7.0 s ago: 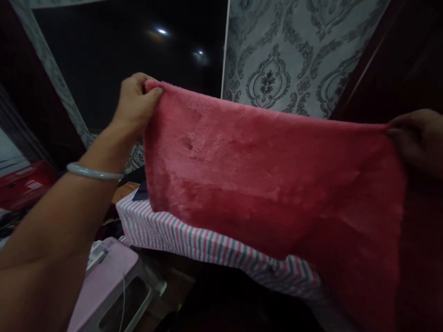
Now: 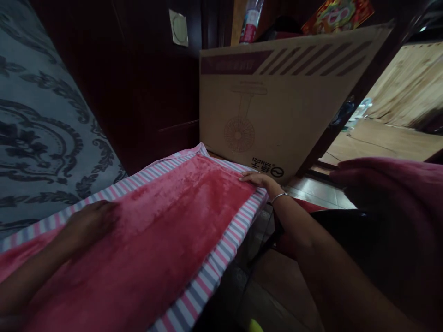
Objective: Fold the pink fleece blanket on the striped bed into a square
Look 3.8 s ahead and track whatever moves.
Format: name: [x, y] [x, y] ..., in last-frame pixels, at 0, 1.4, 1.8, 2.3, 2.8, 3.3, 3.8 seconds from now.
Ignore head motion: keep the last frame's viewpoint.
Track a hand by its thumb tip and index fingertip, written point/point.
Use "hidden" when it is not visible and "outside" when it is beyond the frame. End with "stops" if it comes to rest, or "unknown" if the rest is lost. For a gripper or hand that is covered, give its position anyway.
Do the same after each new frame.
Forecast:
pink fleece blanket: [118, 263] [151, 237] [157, 221] [185, 209] [191, 207] [195, 207] [177, 212]
right hand: [236, 180]/[239, 179] [239, 184]/[242, 182] [242, 184]/[242, 182] [255, 166]/[256, 163] [253, 173]/[255, 172] stops

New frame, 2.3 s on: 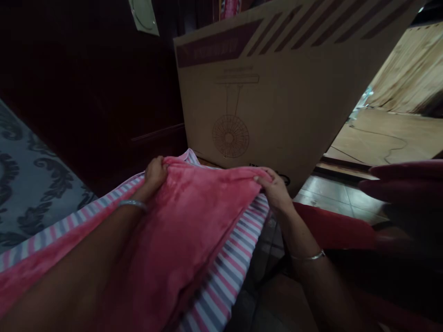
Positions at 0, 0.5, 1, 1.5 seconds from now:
pink fleece blanket: [163, 244] [174, 235] [181, 233] [155, 245]

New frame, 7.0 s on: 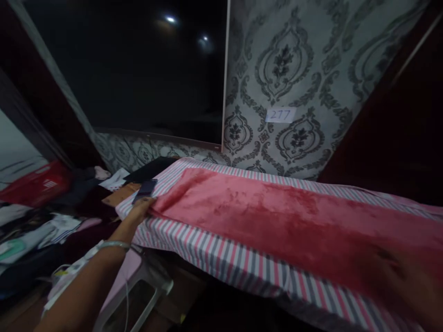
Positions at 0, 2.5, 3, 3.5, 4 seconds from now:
pink fleece blanket: [284, 219] [259, 209] [273, 224] [278, 223] [276, 226]
left hand: [159, 197]/[154, 201] [240, 173]/[239, 171] [262, 180]/[261, 180] stops
right hand: [356, 248]/[352, 244] [301, 208]/[293, 204] [316, 192]/[313, 187] [317, 186]/[312, 185] [313, 188]/[309, 188]

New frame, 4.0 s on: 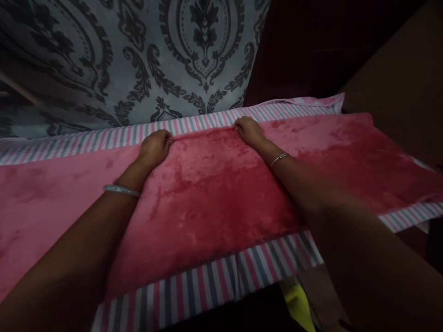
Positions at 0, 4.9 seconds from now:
pink fleece blanket: [211, 198] [262, 173]
left hand: [172, 140]/[172, 138] [235, 169]/[231, 156]
right hand: [238, 127]/[233, 127] [436, 163]/[426, 169]

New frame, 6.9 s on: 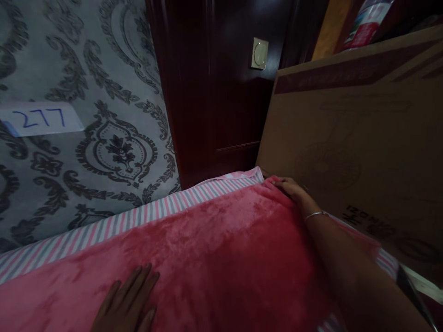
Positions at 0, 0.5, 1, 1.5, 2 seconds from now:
pink fleece blanket: [180, 277] [178, 273] [166, 296] stops
right hand: [272, 182]/[270, 182] [276, 185]/[272, 180] [266, 190]/[266, 185] [283, 209]/[284, 199] [292, 246]/[291, 229]

